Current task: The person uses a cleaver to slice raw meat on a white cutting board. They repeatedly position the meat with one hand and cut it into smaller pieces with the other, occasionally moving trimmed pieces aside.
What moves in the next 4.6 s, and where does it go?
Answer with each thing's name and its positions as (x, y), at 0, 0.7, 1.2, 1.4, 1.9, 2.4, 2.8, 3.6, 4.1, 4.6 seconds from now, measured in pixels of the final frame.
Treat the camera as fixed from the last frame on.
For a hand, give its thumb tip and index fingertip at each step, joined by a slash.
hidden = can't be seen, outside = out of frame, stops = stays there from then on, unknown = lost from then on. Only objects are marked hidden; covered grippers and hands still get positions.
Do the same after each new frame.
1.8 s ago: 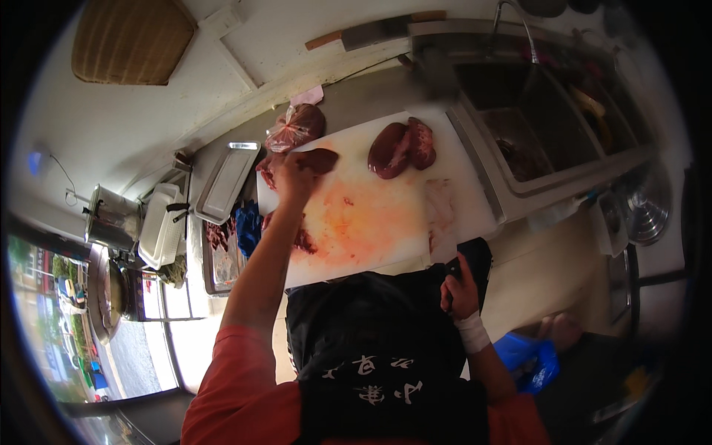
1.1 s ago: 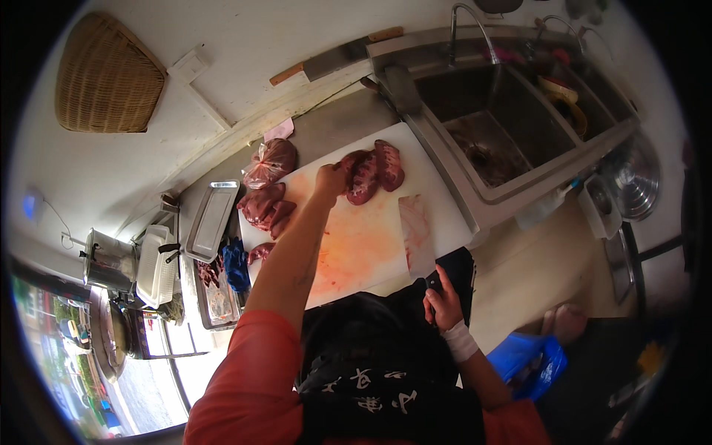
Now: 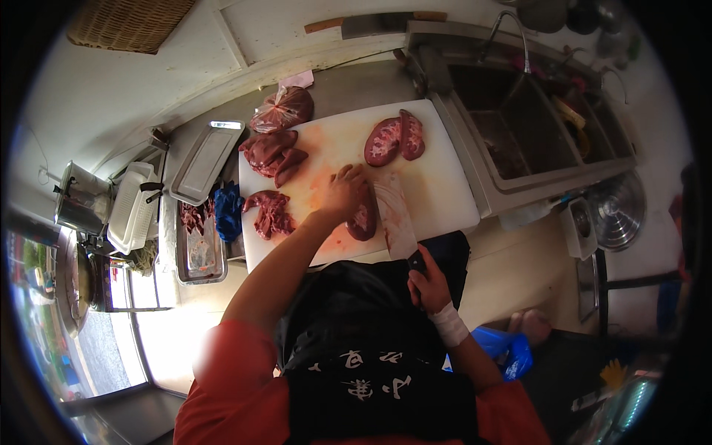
steel cleaver with black handle: (395, 218) (388, 220) (386, 221) (374, 199) (371, 199) (375, 206) (369, 202) (373, 225) (370, 247) (367, 259)
left hand: (360, 188)/(363, 173) (353, 228)/(357, 202) (354, 231)/(357, 204) (354, 229)/(357, 204) (355, 231)/(358, 204) (360, 229)/(362, 207) (366, 228)/(367, 202) (361, 229)/(364, 208) (357, 236)/(355, 210) (338, 230)/(337, 225)
right hand: (412, 273)/(417, 245) (407, 275)/(413, 246) (402, 272)/(408, 247) (394, 255)/(399, 227) (389, 255)/(395, 227) (390, 260)/(395, 233) (392, 250)/(393, 224) (391, 266)/(393, 238) (390, 282)/(391, 252) (403, 304)/(402, 272)

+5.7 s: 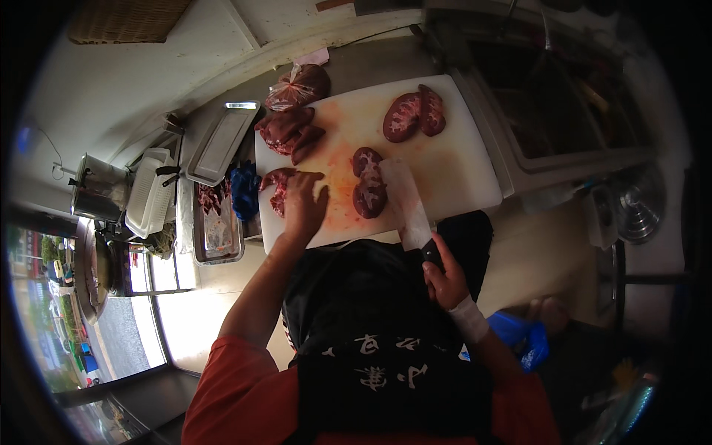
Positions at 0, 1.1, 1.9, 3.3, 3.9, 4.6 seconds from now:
steel cleaver with black handle: (406, 204) (407, 196) (404, 194) (383, 185) (387, 225) (389, 242)
left hand: (325, 191)/(323, 177) (376, 208)/(378, 184) (369, 213)/(374, 184) (370, 211)/(374, 183) (370, 209)/(368, 183) (303, 191)/(302, 188)
right hand: (425, 267)/(431, 235) (432, 254)/(436, 223) (423, 248)/(430, 219) (402, 239)/(406, 210) (407, 263)/(408, 234) (432, 293)/(428, 261)

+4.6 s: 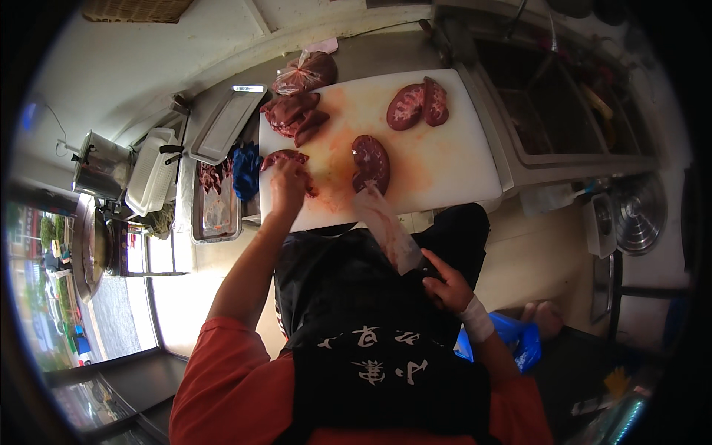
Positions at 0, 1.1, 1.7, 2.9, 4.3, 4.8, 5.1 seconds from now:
steel cleaver with black handle: (386, 228) (455, 164) (422, 173) (412, 184) (405, 208) (395, 211) (384, 217)
raw kidney half with white core: (372, 166) (405, 167) (395, 177) stops
left hand: (304, 174)/(303, 170) (378, 165)/(377, 165) (392, 211)/(393, 180) (388, 217)/(391, 186) (375, 227)/(374, 196) (376, 225)/(373, 195) (374, 218)/(369, 192)
right hand: (427, 282)/(424, 250) (458, 237)/(465, 210) (437, 225)/(444, 198) (435, 236)/(438, 210) (426, 253)/(428, 226) (419, 255)/(420, 226) (408, 256)/(407, 225)

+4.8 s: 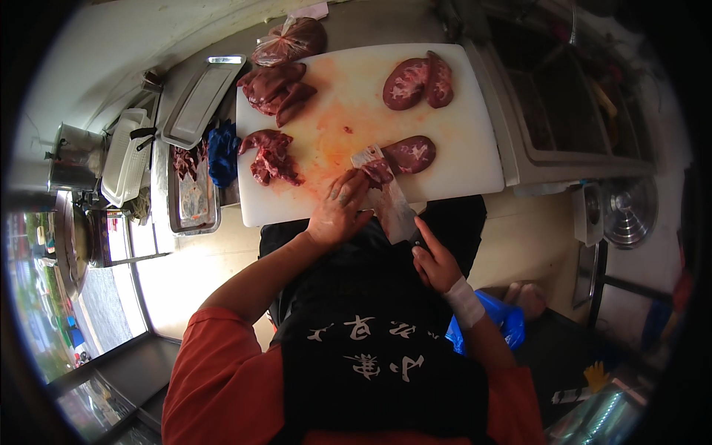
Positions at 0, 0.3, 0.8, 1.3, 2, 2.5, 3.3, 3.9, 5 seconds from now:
steel cleaver with black handle: (388, 199) (377, 205) (333, 201) (408, 161) (396, 154) (391, 159) (392, 181) (380, 175) (441, 169)
left hand: (367, 214)/(365, 182) (365, 206)/(360, 178) (294, 153)/(288, 147) (365, 197)/(366, 173) (363, 201)/(365, 176) (363, 201)/(363, 176) (360, 199)/(362, 180) (359, 197)/(360, 180) (352, 159)/(349, 145)
right hand: (414, 249)/(415, 216) (402, 249)/(401, 215) (372, 248)/(369, 214) (423, 217)/(430, 187) (417, 214)/(423, 184) (415, 218)/(419, 187) (412, 234)/(416, 203) (407, 228)/(408, 197) (447, 228)/(455, 203)

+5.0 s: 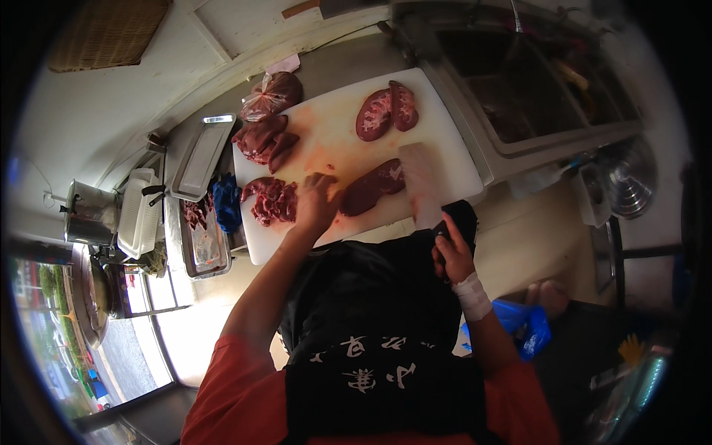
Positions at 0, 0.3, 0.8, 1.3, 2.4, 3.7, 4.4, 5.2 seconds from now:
steel cleaver with black handle: (421, 186) (436, 188) (443, 179) (400, 199) (388, 208) (360, 188) (370, 224) (328, 245)
raw kidney half with white core: (374, 186) (376, 190) (387, 176) (368, 194) (366, 193) (374, 190) (372, 191) (368, 193)
left hand: (340, 193)/(335, 181) (400, 184)/(400, 166) (360, 172)/(350, 164) (355, 224)/(352, 202) (362, 233)/(358, 205) (359, 229)/(355, 202) (359, 227)/(354, 202) (311, 204)/(308, 200)
right hand: (436, 239)/(441, 215) (445, 240)/(449, 218) (450, 236)/(456, 213) (423, 251)/(427, 222) (413, 255)/(415, 226) (393, 236)/(391, 209) (398, 260)/(394, 231) (358, 270)/(349, 243)

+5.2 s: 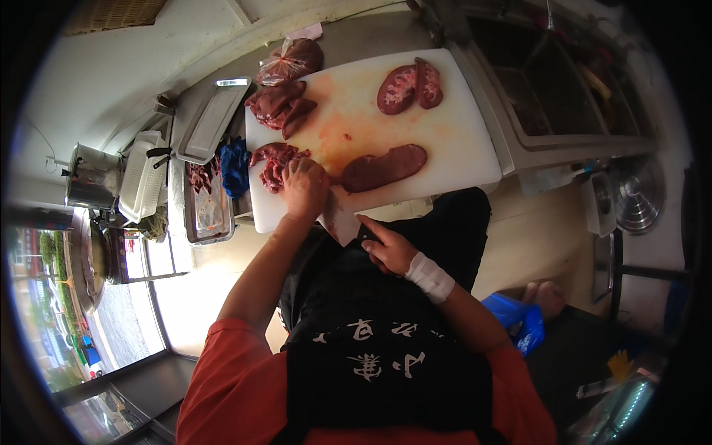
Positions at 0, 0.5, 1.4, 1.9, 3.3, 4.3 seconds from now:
steel cleaver with black handle: (337, 218) (385, 186) (365, 170) (357, 179) (334, 171) (410, 183)
left hand: (323, 174)/(320, 170) (333, 189)/(335, 176) (351, 209)/(351, 185) (349, 207)/(350, 184) (318, 163)/(318, 157) (368, 145)/(367, 145)
right hand: (366, 246)/(359, 218) (414, 236)/(414, 205) (396, 218)/(397, 188) (386, 228)/(385, 198) (361, 218)/(363, 189) (430, 243)/(433, 211)

